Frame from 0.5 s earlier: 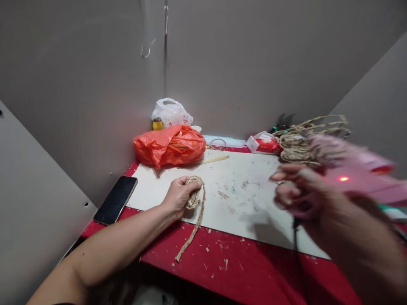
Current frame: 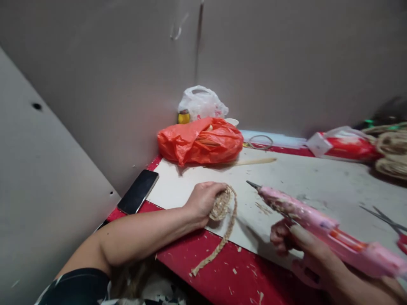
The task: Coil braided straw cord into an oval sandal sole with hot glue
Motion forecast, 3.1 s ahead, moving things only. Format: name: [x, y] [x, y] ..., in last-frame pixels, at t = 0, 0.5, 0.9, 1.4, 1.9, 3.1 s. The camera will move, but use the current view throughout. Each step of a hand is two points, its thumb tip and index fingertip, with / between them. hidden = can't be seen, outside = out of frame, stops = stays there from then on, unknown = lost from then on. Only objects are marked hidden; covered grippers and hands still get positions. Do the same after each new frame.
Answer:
pink hot glue gun: outside [306, 237] [304, 230] [299, 229] [302, 230] [302, 235]
left hand: [233, 184]/[228, 191] [234, 181]/[231, 187] [235, 181]/[238, 187] [237, 184]/[243, 189] [236, 181]/[243, 188] [230, 178]/[233, 185]

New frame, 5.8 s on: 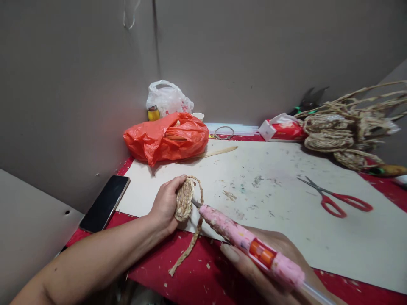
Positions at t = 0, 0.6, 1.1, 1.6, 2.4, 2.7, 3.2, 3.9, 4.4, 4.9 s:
braided straw sole coil: [184, 200] [183, 199] [190, 207] [193, 210] [197, 214] [197, 212] [198, 213] [195, 209] [192, 207] [207, 187]
pink hot glue gun: [245, 242] [251, 201] [234, 209] stops
left hand: [188, 176]/[190, 181] [189, 180]/[188, 182] [197, 187]/[192, 194] [200, 192]/[197, 199] [203, 194]/[202, 199] [202, 192]/[201, 198] [201, 192]/[199, 197] [197, 188]/[195, 194] [194, 185]/[190, 194] [214, 196]/[217, 195]
right hand: [224, 245]/[211, 246] [239, 207]/[244, 207] [248, 202]/[241, 176] [217, 214]/[207, 195] [217, 225]/[213, 209] [216, 226]/[210, 219] [216, 226]/[210, 224] [210, 227]/[204, 221] [202, 228]/[199, 214] [218, 203]/[219, 189]

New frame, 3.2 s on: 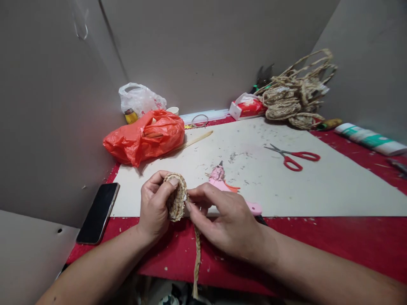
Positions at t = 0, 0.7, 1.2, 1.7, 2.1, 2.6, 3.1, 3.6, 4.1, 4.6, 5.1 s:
braided straw sole coil: [177, 198] [174, 196] [172, 194] [181, 174] [180, 178] [180, 181] [182, 180] [184, 185] [186, 188] [186, 191] [189, 182]
left hand: [176, 179]/[176, 185] [173, 177]/[172, 183] [170, 175]/[169, 184] [186, 180]/[191, 179] [186, 180]/[188, 183] [191, 184]/[193, 189] [188, 181]/[192, 183] [193, 185]/[191, 187] [193, 189]/[191, 191] [195, 191]/[191, 195] [190, 186]/[194, 178]
right hand: [193, 204]/[187, 204] [188, 207]/[182, 203] [184, 210]/[178, 199] [190, 185]/[192, 173] [193, 190]/[190, 178] [196, 188]/[189, 184] [197, 181]/[189, 183] [197, 182]/[195, 185] [196, 182]/[195, 187] [195, 187]/[198, 194] [196, 175]/[199, 180]

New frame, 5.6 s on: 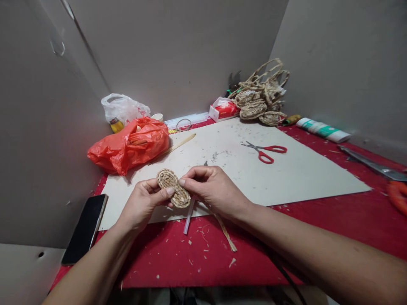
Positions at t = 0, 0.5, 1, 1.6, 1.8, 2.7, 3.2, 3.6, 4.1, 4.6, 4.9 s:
braided straw sole coil: [174, 188] [171, 183] [173, 185] [172, 187] [172, 188] [162, 184] [162, 185] [161, 184] stops
left hand: [176, 190]/[180, 186] [173, 185]/[173, 183] [174, 188]/[176, 184] [176, 200]/[174, 175] [175, 201]/[171, 176] [166, 184]/[167, 182] [165, 184]/[165, 182] [164, 182]/[166, 181] [163, 179]/[164, 178] [167, 180]/[167, 178] [171, 184]/[170, 175]
right hand: [179, 182]/[181, 188] [173, 196]/[173, 183] [177, 194]/[177, 187] [181, 198]/[176, 184] [181, 198]/[176, 184] [182, 188]/[170, 188] [184, 187]/[176, 191] [186, 189]/[173, 189] [185, 190]/[176, 190] [176, 197]/[178, 192] [178, 195]/[176, 190]

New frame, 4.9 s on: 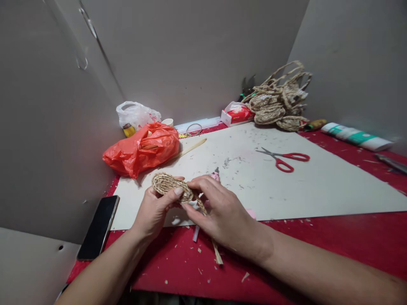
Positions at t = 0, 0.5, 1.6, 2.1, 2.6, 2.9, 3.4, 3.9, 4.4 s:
braided straw sole coil: [172, 186] [170, 188] [174, 199] [173, 194] [167, 193] [166, 195] [164, 192] [178, 206] [184, 210]
pink hot glue gun: [214, 180] [214, 180] [214, 180] [214, 180] [214, 180] [211, 197] [292, 177] [238, 190] [235, 191]
left hand: [181, 189]/[181, 180] [182, 189]/[182, 182] [187, 204]/[188, 193] [184, 194]/[182, 190] [178, 186]/[174, 182] [174, 184]/[172, 184] [172, 186]/[175, 178] [188, 202]/[182, 194] [193, 210]/[189, 201]
right hand: [189, 201]/[187, 196] [186, 203]/[178, 183] [192, 210]/[169, 187] [192, 204]/[172, 180] [221, 176]/[227, 182] [222, 210]/[225, 201] [296, 193]/[272, 193] [226, 203]/[207, 200] [228, 206]/[203, 198]

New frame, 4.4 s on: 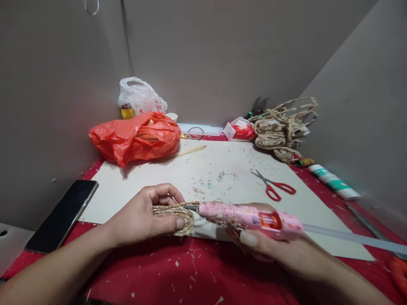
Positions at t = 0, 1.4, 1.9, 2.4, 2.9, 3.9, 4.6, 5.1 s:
braided straw sole coil: [174, 219] [174, 221] [172, 218] [169, 213] [167, 209] [165, 207] [163, 205] [160, 203]
pink hot glue gun: [248, 218] [249, 222] [254, 220] [259, 219] [262, 220] hidden [241, 244] [196, 228]
left hand: [186, 222]/[182, 210] [187, 228]/[183, 216] [186, 220]/[181, 210] [182, 214]/[179, 198] [180, 208]/[176, 194] [179, 207]/[177, 194] [176, 201]/[173, 189] [175, 205]/[167, 189]
right hand: [234, 232]/[200, 212] [230, 236]/[207, 230] [237, 240]/[217, 239] [237, 231]/[207, 216] [241, 238]/[221, 238] unknown

